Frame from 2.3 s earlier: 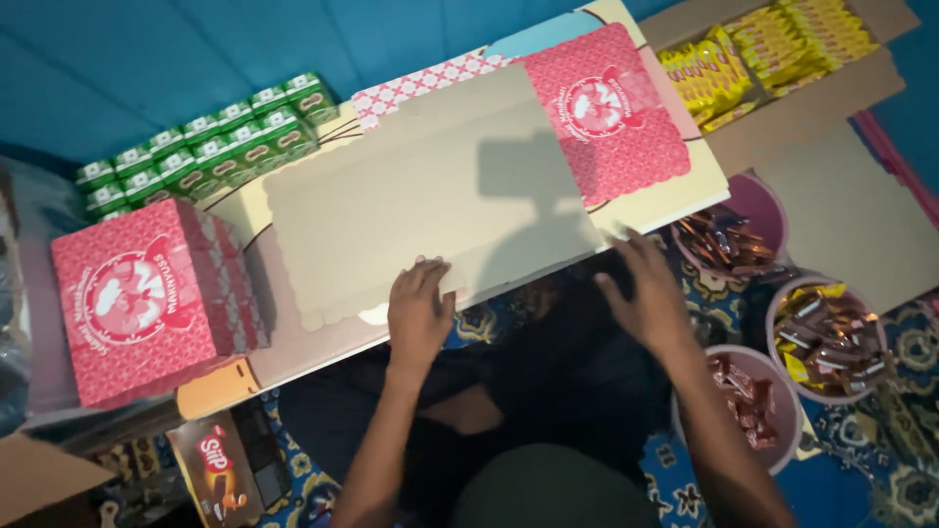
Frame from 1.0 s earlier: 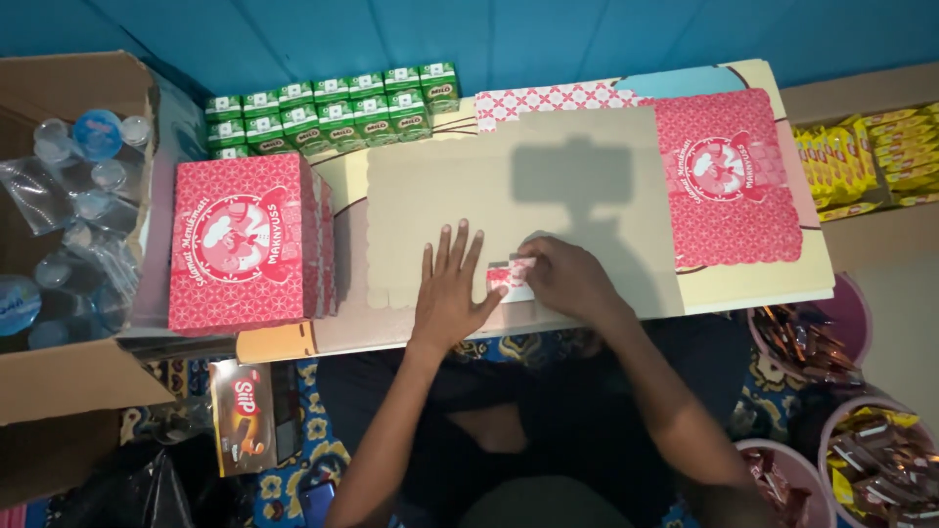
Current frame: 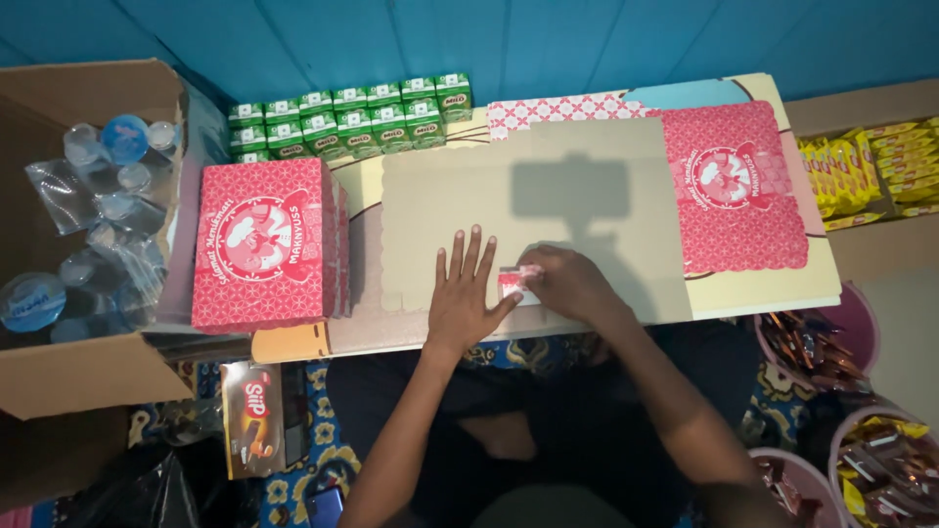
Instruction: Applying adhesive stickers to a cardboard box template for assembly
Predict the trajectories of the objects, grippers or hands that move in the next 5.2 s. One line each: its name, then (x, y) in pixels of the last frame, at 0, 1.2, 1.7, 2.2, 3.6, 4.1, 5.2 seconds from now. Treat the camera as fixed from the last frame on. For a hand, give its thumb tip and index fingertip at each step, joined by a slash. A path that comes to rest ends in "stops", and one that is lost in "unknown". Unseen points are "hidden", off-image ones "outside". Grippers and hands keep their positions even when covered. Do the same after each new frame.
left hand: (523, 298)/(493, 238) (523, 295)/(494, 237) (522, 296)/(496, 237) (520, 298)/(498, 237) (518, 307)/(494, 238) (517, 306)/(492, 238) (523, 309)/(531, 286)
right hand: (523, 275)/(522, 269) outside/(414, 516) (490, 485)/(496, 481) outside (525, 281)/(522, 280) (521, 284)/(516, 276) (597, 332)/(594, 286)

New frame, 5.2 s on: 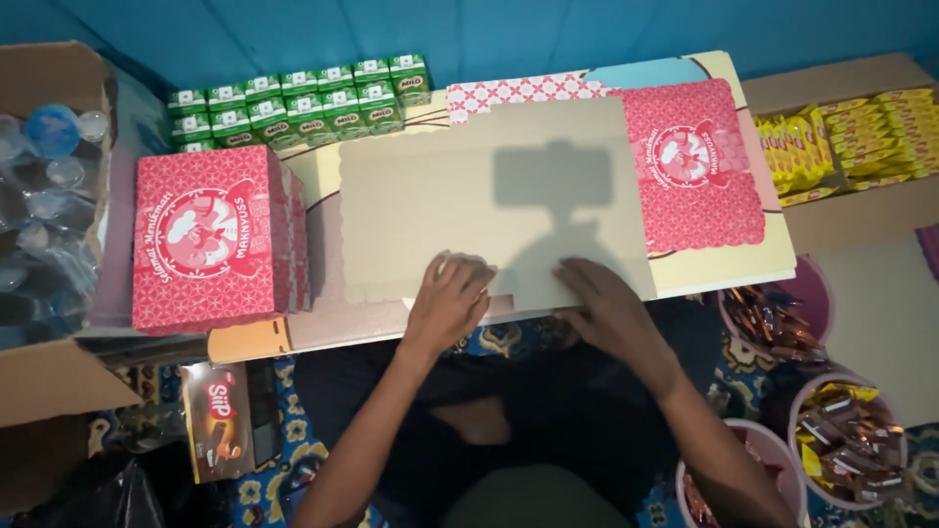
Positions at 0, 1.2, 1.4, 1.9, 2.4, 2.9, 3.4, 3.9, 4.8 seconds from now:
left hand: (488, 295)/(495, 271) (489, 285)/(494, 272) (488, 265)/(492, 252) (489, 291)/(495, 278) (493, 273)/(492, 257) (491, 282)/(503, 260) (490, 260)/(493, 243) (494, 268)/(499, 255) (434, 307)/(426, 278)
right hand: (563, 315)/(557, 269) (568, 250)/(560, 235) (579, 279)/(568, 255) (582, 251)/(570, 228) (585, 308)/(582, 265) (637, 295)/(632, 256) (640, 239)/(631, 218) (643, 262)/(637, 240) (530, 270)/(526, 237)

